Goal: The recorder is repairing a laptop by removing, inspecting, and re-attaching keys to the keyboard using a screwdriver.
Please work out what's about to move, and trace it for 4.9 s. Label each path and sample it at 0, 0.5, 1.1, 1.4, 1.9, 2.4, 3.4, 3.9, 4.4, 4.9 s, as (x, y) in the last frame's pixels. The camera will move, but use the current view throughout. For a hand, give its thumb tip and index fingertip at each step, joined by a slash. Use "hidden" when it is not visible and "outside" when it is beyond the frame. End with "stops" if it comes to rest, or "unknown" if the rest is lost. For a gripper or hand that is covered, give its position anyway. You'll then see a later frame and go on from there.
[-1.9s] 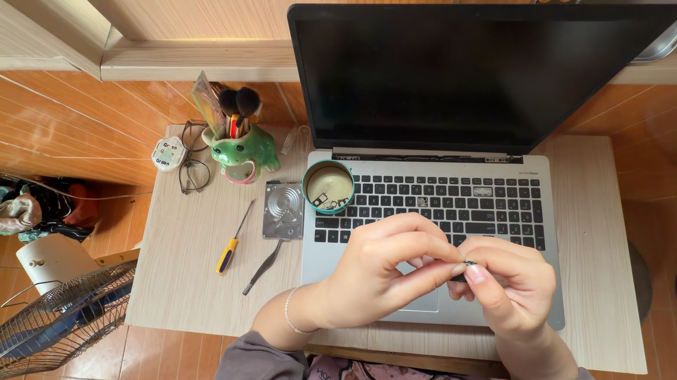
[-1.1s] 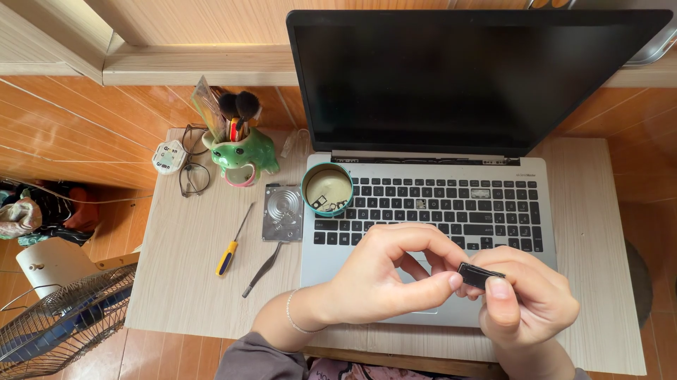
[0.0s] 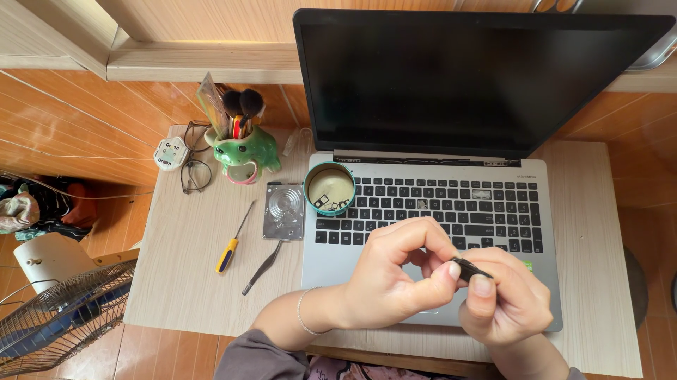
black backspace keycap: (472, 271) (473, 272) (474, 272) (471, 274) (469, 277) (474, 270) (458, 264) (463, 271) stops
thin metal key stabilizer wire: hidden hidden hidden hidden hidden (477, 264) (460, 254) (470, 261) stops
left hand: (456, 273)/(453, 265) (454, 274)/(463, 265) (456, 277)/(455, 270) (451, 275)/(458, 267) (455, 279)/(447, 277) (450, 273)/(454, 264) (435, 250)/(444, 252) (448, 265)/(449, 256) (451, 267)/(450, 259) (446, 266)/(442, 258)

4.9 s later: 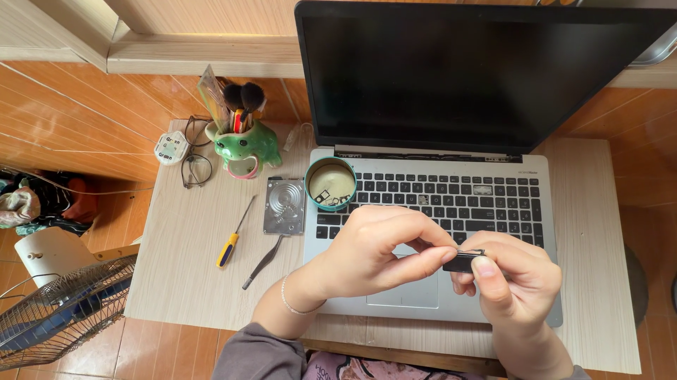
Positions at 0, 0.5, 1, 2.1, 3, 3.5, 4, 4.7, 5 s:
black backspace keycap: (463, 262) (462, 258) (464, 252) (464, 233) (464, 233) (455, 244) (461, 259) (479, 260) (478, 257)
thin metal key stabilizer wire: (470, 251) (467, 250) (450, 244) (485, 177) (488, 182) (484, 189) stops
left hand: (449, 256)/(445, 248) (447, 258)/(442, 249) (460, 250)/(457, 240) (478, 173)/(468, 176) (482, 176)/(471, 179) (439, 226)/(432, 228) (441, 255)/(445, 244) (464, 259)/(470, 248) (464, 257)/(469, 247)
right hand: (478, 258)/(458, 262) (482, 258)/(460, 266) (491, 250)/(465, 263) (518, 190)/(515, 181) (502, 197)/(497, 183) (459, 264)/(458, 247) (470, 268)/(463, 268) (493, 270)/(476, 270) (486, 269)/(478, 270)

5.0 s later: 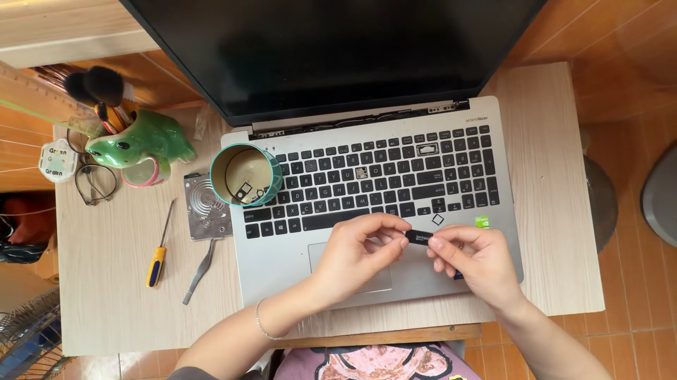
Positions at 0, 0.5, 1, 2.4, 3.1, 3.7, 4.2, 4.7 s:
black backspace keycap: (419, 237) (423, 148) (423, 148) hidden (421, 148) stops
left hand: (402, 243)/(407, 228) (388, 247)/(393, 230) (387, 243)/(391, 230) stops
right hand: (437, 243)/(429, 245) (436, 146)/(440, 145) (435, 148)/(441, 149) (436, 156)/(438, 149) (437, 179)/(434, 154) (399, 199)/(419, 153) (430, 162)/(424, 147) (423, 156)/(423, 147)

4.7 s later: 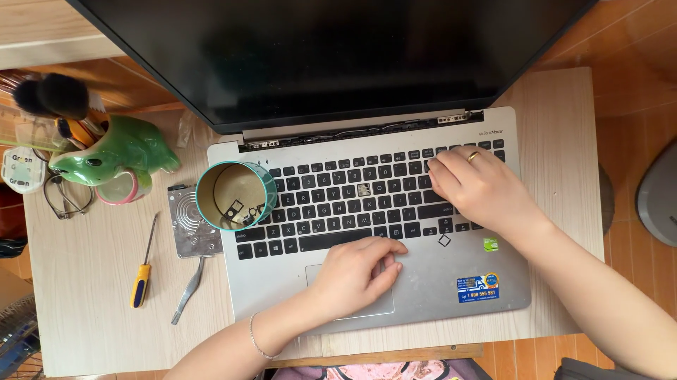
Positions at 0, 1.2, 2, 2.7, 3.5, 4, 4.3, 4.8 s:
black backspace keycap: (431, 166) (432, 166) (478, 133) (476, 139) (429, 168) stops
left hand: (396, 267)/(402, 254) (396, 269)/(399, 256) (393, 243)/(412, 223) (394, 194)/(428, 164) (356, 247)/(377, 216) (362, 252)/(382, 222) (365, 255)/(383, 225) (375, 262)/(393, 234)
right hand: (437, 174)/(437, 165) (449, 194)/(434, 171) (485, 134)/(481, 130) (484, 139)/(481, 135) (450, 183)/(436, 166) (428, 200)/(433, 171) (449, 199)/(436, 173) (437, 175)/(436, 164)

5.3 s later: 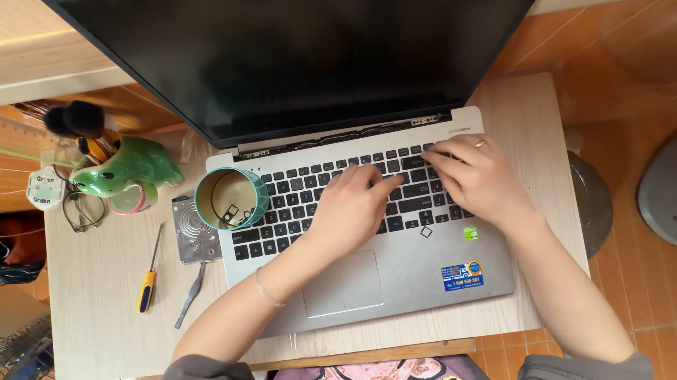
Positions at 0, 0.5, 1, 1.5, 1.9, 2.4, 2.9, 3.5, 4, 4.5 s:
left hand: (379, 197)/(398, 178) (383, 184)/(407, 156) (393, 192)/(400, 165) (380, 192)/(403, 169) (328, 236)/(359, 210) (331, 306)/(357, 281) (319, 322)/(339, 301) (321, 322)/(342, 301) (324, 319)/(344, 299) (324, 313)/(344, 294)
right hand: (437, 173)/(425, 161) (445, 176)/(427, 161) (435, 183)/(425, 167) (435, 180)/(427, 170) (430, 190)/(418, 169) (408, 181)/(416, 178) (412, 196)/(408, 174) (431, 187)/(414, 170) (426, 190)/(403, 173) (444, 169)/(412, 154)

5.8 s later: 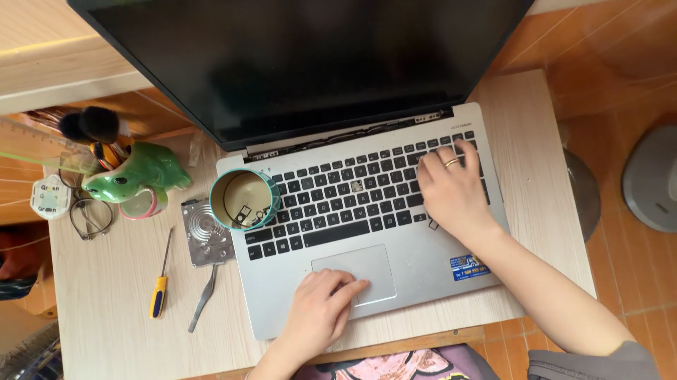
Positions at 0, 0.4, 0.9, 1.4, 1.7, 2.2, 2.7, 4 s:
left hand: (346, 302)/(363, 284) (346, 302)/(363, 284) (348, 307)/(366, 289) (350, 260)/(341, 227) (354, 254)/(336, 221) (351, 256)/(321, 224) (349, 276)/(319, 240) (368, 243)/(332, 195)
right hand: (434, 180)/(426, 165) (431, 180)/(417, 162) (373, 236)/(384, 188) (366, 252)/(370, 208) (363, 253)/(364, 212) (357, 254)/(366, 207) (354, 281)/(365, 231) (368, 222)/(381, 172)

